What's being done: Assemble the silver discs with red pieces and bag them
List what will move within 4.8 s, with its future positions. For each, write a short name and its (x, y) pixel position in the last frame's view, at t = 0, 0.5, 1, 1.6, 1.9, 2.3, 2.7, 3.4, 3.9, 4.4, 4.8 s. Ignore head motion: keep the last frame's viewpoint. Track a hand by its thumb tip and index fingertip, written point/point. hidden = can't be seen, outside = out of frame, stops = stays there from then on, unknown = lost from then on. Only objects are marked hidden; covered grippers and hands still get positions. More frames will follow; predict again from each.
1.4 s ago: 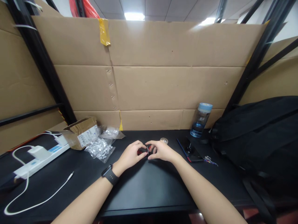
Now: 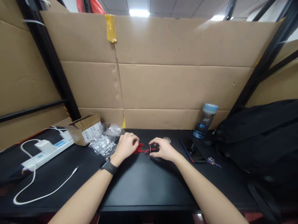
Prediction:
silver disc assembly with red pieces: (151, 149) (151, 148) (152, 148) (152, 149) (151, 149) (151, 149) (151, 148) (165, 136) (167, 148) (166, 153) (164, 151)
small clear plastic bag: hidden hidden hidden hidden (116, 128) (115, 130) (116, 132) (153, 159) (156, 153) (155, 152) (154, 148)
pile of clear plastic bags: (102, 145) (102, 145) (107, 150) (107, 151) (107, 150) (107, 151) (104, 147) stops
left hand: (137, 141)/(139, 142) (110, 135)/(114, 138) (110, 136)/(114, 137) (112, 135)/(117, 134) (112, 132)/(114, 129) (118, 131)/(114, 130) (113, 129)/(115, 129) (145, 161)/(150, 157) (162, 177)/(166, 163) (161, 175)/(165, 161) (159, 171)/(164, 159)
right hand: (151, 156)/(149, 145) (150, 156)/(149, 146) (151, 156)/(149, 146) (150, 156)/(149, 146) (150, 156)/(149, 146) (150, 156)/(149, 146) (151, 156)/(149, 146) (163, 141)/(163, 134) (169, 155)/(164, 148) (168, 161)/(165, 154) (164, 159)/(162, 152)

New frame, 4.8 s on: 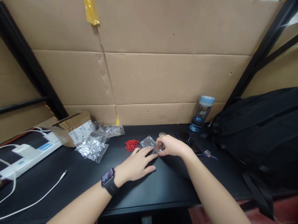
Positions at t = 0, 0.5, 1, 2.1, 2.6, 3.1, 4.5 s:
silver disc assembly with red pieces: (160, 147) (158, 150) (154, 148) (149, 143) stops
left hand: (155, 169)/(160, 156) (154, 169)/(160, 157) (154, 168)/(159, 157) (149, 162)/(153, 160) (145, 149)/(145, 148) (143, 148)/(143, 149) (140, 140)/(138, 131)
right hand: (161, 156)/(158, 148) (162, 155)/(158, 148) (156, 151)/(156, 143) (152, 147)/(149, 139) (154, 147)/(153, 144) (154, 147)/(154, 146) (154, 141)/(156, 134)

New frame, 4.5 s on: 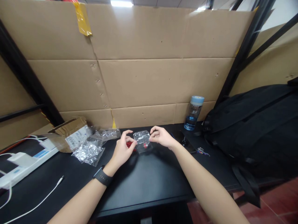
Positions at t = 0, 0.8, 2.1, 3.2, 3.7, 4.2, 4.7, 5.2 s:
silver disc assembly with red pieces: (144, 145) (146, 145) (143, 143) (145, 140) (148, 154) (148, 153) (147, 154) (148, 150)
small clear plastic bag: (142, 141) (143, 141) (141, 139) (144, 139) (147, 154) (147, 153) (147, 154) (147, 150)
left hand: (136, 141)/(133, 133) (135, 140)/(136, 139) (133, 139)/(135, 140) (138, 143)/(139, 134) (145, 160)/(150, 152) (139, 151)/(145, 149) (147, 161)/(148, 152) (143, 154)/(145, 155)
right hand: (148, 141)/(151, 135) (149, 139)/(150, 138) (147, 143)/(148, 138) (152, 140)/(153, 140) (155, 157)/(155, 156) (154, 151)/(154, 151) (149, 152)/(148, 149) (155, 151)/(148, 149)

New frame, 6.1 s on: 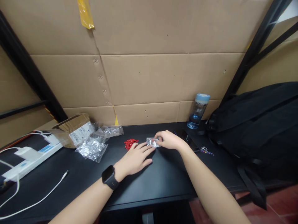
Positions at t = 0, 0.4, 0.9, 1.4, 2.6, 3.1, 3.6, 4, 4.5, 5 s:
silver disc assembly with red pieces: (154, 142) (148, 139) (146, 135) (140, 133) (123, 128) stops
small clear plastic bag: (153, 142) (148, 139) (146, 135) (140, 133) (123, 128) stops
pile of clear plastic bags: (92, 148) (92, 148) (92, 148) (92, 148) (92, 148) (92, 148) (77, 155) (73, 158) (82, 152) (82, 152)
small clear plastic bag: hidden hidden hidden hidden hidden hidden hidden hidden (154, 147) (153, 155)
left hand: (152, 160)/(157, 149) (148, 149)/(151, 141) (145, 148)/(148, 141) (140, 142)/(142, 137) (128, 134)/(126, 131) (122, 136)/(120, 136) (101, 138)/(106, 131) (103, 131)/(107, 128) (146, 150)/(147, 152) (134, 147)/(136, 145)
right hand: (157, 142)/(155, 141) (157, 143)/(155, 140) (157, 144)/(155, 141) (157, 145)/(154, 143) (156, 146)/(153, 144) (156, 146)/(153, 144) (156, 146)/(153, 144) (156, 146)/(153, 144) (167, 130)/(165, 130) (161, 137)/(158, 131)

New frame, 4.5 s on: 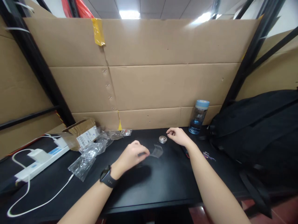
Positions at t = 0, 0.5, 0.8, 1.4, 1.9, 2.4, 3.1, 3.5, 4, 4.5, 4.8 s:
small clear plastic bag: (156, 151) (155, 160) stops
silver disc: (162, 139) (162, 139) (162, 139) (160, 136) (146, 139) (144, 143) (144, 144) (144, 145) (145, 145) stops
left hand: (148, 154)/(149, 157) (137, 152)/(139, 149) (139, 151)/(139, 153) (141, 145)/(140, 147) (145, 147)/(145, 144) (143, 143)/(144, 146) (142, 145)/(144, 146) (142, 145)/(142, 147) (143, 145)/(144, 146) (143, 150)/(146, 138) (147, 151)/(147, 142)
right hand: (169, 135)/(167, 135) (163, 142)/(160, 136) (163, 142)/(161, 137) (161, 139)/(159, 133) (148, 146)/(147, 133) (146, 150)/(144, 138) (144, 150)/(143, 141) (145, 147)/(146, 146) (147, 147)/(146, 148) (150, 146)/(149, 148) (149, 147)/(149, 149)

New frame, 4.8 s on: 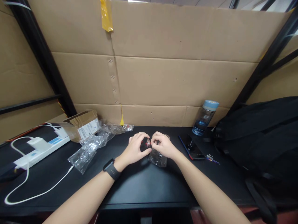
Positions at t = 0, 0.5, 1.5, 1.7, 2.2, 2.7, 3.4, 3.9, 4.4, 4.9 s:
small red piece: (149, 143) (155, 140) (153, 138) (153, 138) (153, 138) hidden hidden hidden hidden hidden
silver disc: hidden hidden (165, 137) (165, 137) (164, 133) (151, 137) (146, 140) stops
left hand: (150, 149)/(150, 139) (145, 146)/(149, 139) (137, 149)/(137, 150) (140, 143)/(140, 145) (143, 142)/(144, 143) (146, 140)/(146, 140) (145, 140)/(146, 141) stops
right hand: (152, 144)/(152, 146) (157, 139)/(157, 141) (166, 140)/(164, 134) (166, 140)/(163, 136) (165, 138)/(162, 133) (152, 144)/(151, 130) (147, 147)/(146, 135) (145, 145)/(149, 141) (146, 144)/(150, 140) (145, 147)/(149, 140)

